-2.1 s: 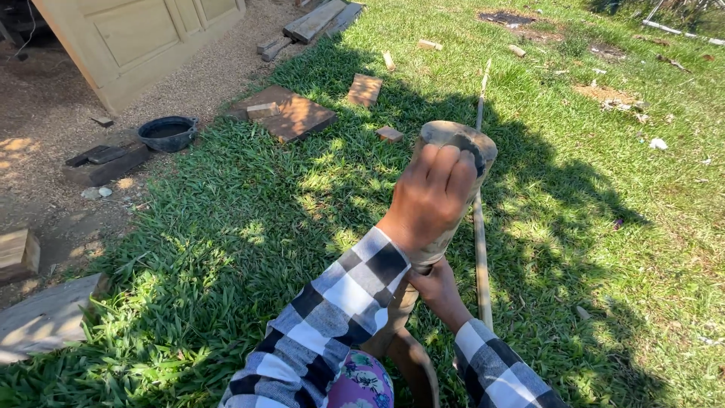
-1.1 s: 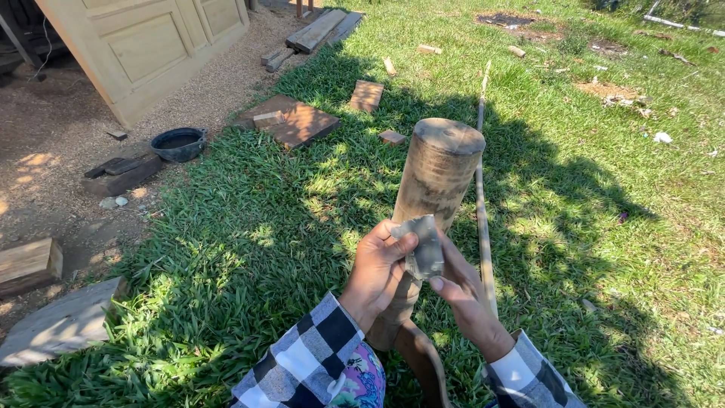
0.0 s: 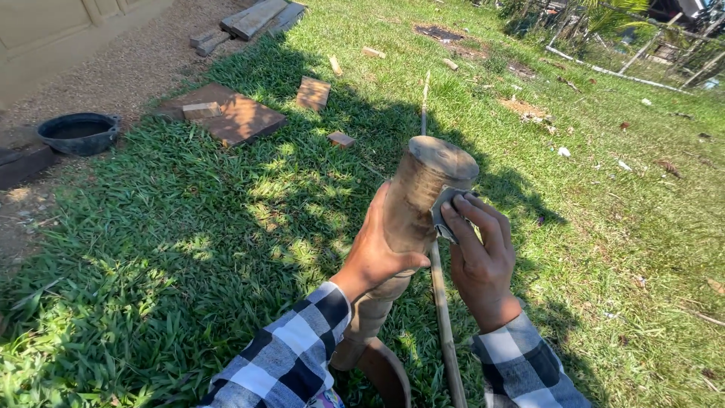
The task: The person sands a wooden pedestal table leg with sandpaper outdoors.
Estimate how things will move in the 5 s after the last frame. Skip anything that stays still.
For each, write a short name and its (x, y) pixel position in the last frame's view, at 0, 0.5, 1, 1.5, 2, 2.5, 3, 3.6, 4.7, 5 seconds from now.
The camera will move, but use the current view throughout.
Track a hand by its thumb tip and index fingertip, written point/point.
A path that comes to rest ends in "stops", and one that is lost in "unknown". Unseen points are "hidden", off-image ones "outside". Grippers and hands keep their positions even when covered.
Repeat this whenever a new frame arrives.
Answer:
small gray piece of sandpaper: (449, 212) (448, 197) (445, 189) (455, 165) (438, 195) (431, 206) (433, 195) (398, 235) (423, 199) (398, 237)
right hand: (461, 231)/(446, 204) (451, 217)/(447, 202) (449, 211)/(445, 191) (461, 193)/(453, 170) (449, 221)/(435, 200) (439, 233)/(428, 209) (439, 221)/(429, 196) (405, 264)/(393, 235) (432, 229)/(420, 207) (416, 258)/(401, 237)

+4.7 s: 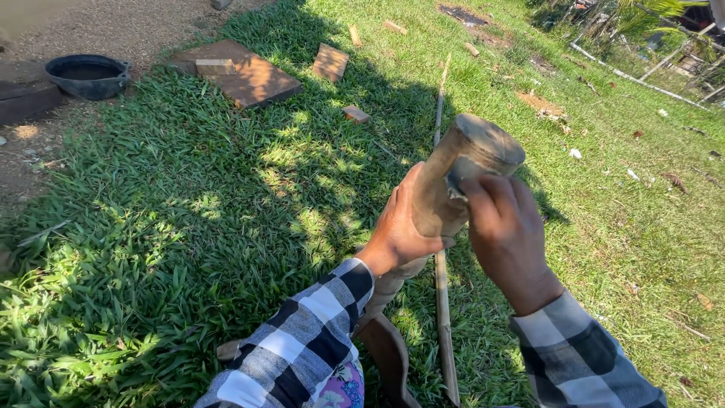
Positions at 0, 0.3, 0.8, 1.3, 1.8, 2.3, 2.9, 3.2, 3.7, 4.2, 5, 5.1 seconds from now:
small gray piece of sandpaper: (468, 176) (436, 211) (468, 202) (495, 182) (513, 165) (525, 146) (523, 154) (462, 222) (469, 220) (441, 211) (481, 156) (455, 188)
right hand: (472, 207)/(464, 183) (450, 234)/(440, 211) (477, 219)/(468, 201) (499, 202)/(497, 184) (507, 186)/(513, 175) (519, 166)/(527, 161) (515, 176)/(522, 164) (464, 238)/(462, 220) (473, 235)/(469, 217) (455, 224)/(454, 206) (485, 181)/(480, 162) (471, 204)/(460, 182)

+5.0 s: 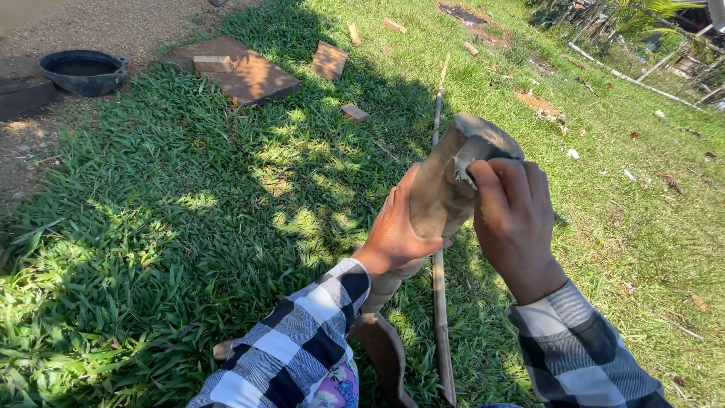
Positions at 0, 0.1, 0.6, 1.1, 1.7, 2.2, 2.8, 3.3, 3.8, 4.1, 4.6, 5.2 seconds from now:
small gray piece of sandpaper: (477, 158) (450, 190) (465, 172) (489, 140) (472, 171) (470, 169) (476, 151) (463, 171) (459, 182) (448, 189) (461, 183) (471, 150)
right hand: (481, 184)/(476, 164) (467, 207)/(455, 184) (470, 211)/(459, 182) (495, 173)/(483, 153) (483, 201)/(472, 177) (476, 195)/(470, 174) (471, 187)/(467, 162) (472, 187)/(471, 167) (460, 214)/(451, 191) (464, 208)/(454, 184) (466, 213)/(454, 193) (471, 189)/(468, 161)

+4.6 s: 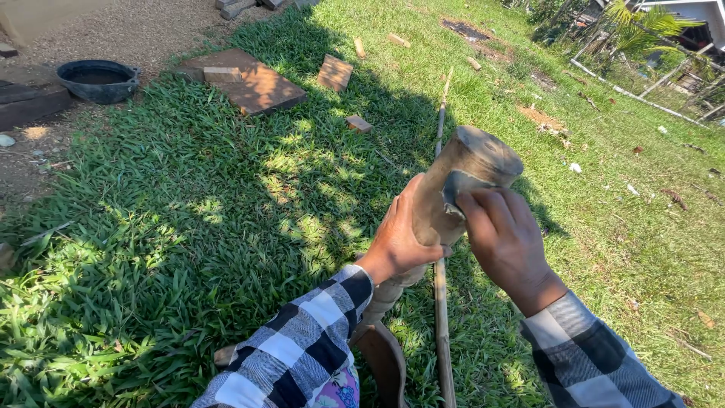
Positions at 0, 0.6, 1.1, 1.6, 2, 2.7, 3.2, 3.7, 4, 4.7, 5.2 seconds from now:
small gray piece of sandpaper: (463, 190) (473, 158) (489, 156) (458, 217) (465, 215) (475, 216) (501, 187) (496, 176) (447, 232) (432, 225) (424, 216)
left hand: (446, 252)/(416, 173) (445, 254)/(414, 174) (448, 263)/(413, 177) (444, 261)/(419, 180) (447, 261)/(423, 184) (447, 261)/(421, 187) (448, 264)/(420, 186) (445, 262)/(420, 185) (447, 261)/(431, 187) (446, 255)/(423, 184) (436, 246)/(418, 181)
right hand: (469, 220)/(457, 200) (474, 196)/(470, 169) (497, 182)/(490, 164) (470, 238)/(460, 217) (475, 235)/(474, 213) (478, 233)/(485, 215) (501, 209)/(505, 187) (492, 206)/(496, 182) (448, 255)/(450, 228) (437, 255)/(431, 228) (425, 244)/(426, 219)

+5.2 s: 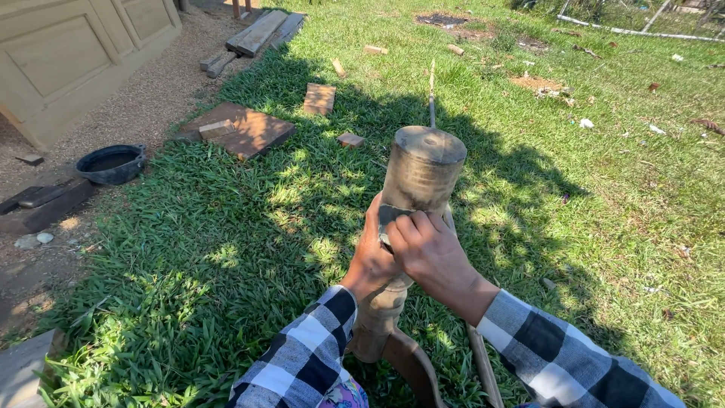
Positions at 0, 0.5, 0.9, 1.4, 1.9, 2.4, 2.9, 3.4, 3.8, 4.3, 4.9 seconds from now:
small gray piece of sandpaper: (394, 223) (391, 232) (424, 192) (434, 201) (443, 199) (450, 246) (437, 264) (417, 268) (431, 275) (423, 270) (414, 269)
left hand: (417, 247)/(388, 190) (414, 244)/(391, 194) (423, 259)/(391, 189) (424, 255)/(400, 189) (424, 259)/(392, 190) (411, 261)/(372, 192) (413, 263)/(407, 243) (412, 274)/(403, 273) (426, 289)/(419, 280) (422, 283)/(420, 271) (424, 278)/(419, 270)
right hand: (402, 250)/(396, 225) (403, 256)/(395, 230) (435, 214)/(423, 192) (449, 220)/(436, 202) (456, 223)/(447, 204) (450, 257)/(451, 248) (447, 271)/(441, 254) (447, 269)/(450, 242) (442, 278)/(438, 267) (446, 268)/(440, 256) (434, 271)/(423, 262)

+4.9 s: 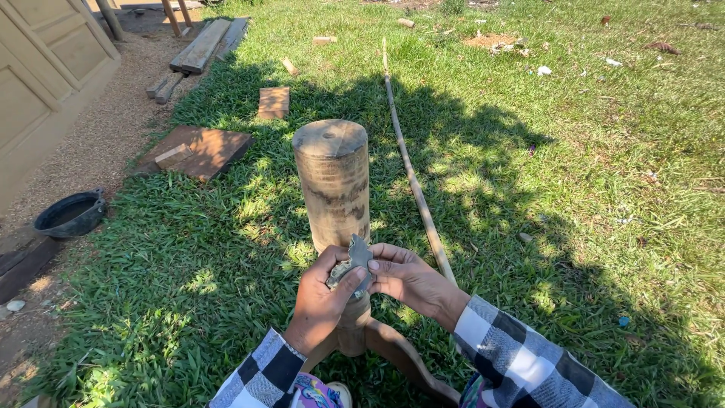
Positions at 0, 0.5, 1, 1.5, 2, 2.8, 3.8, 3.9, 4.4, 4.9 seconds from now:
small gray piece of sandpaper: (353, 265) (329, 244) (355, 222) (351, 175) (342, 184) (334, 170) (352, 223) (349, 222) (348, 197) (352, 175)
left hand: (363, 273)/(359, 265) (334, 258)/(327, 248) (348, 239)/(367, 200) (346, 199)/(355, 165) (339, 206)/(345, 173) (329, 191)/(339, 161) (345, 241)/(357, 218) (342, 243)/(352, 220) (343, 219)/(352, 191) (351, 199)/(359, 170)
right hand: (375, 262)/(364, 256) (389, 236)/(389, 218) (329, 247)/(354, 203) (317, 263)/(367, 210) (314, 258)/(345, 217) (317, 255)/(334, 228) (323, 262)/(345, 229) (328, 255)/(346, 223) (319, 258)/(340, 229) (319, 258)/(346, 227)

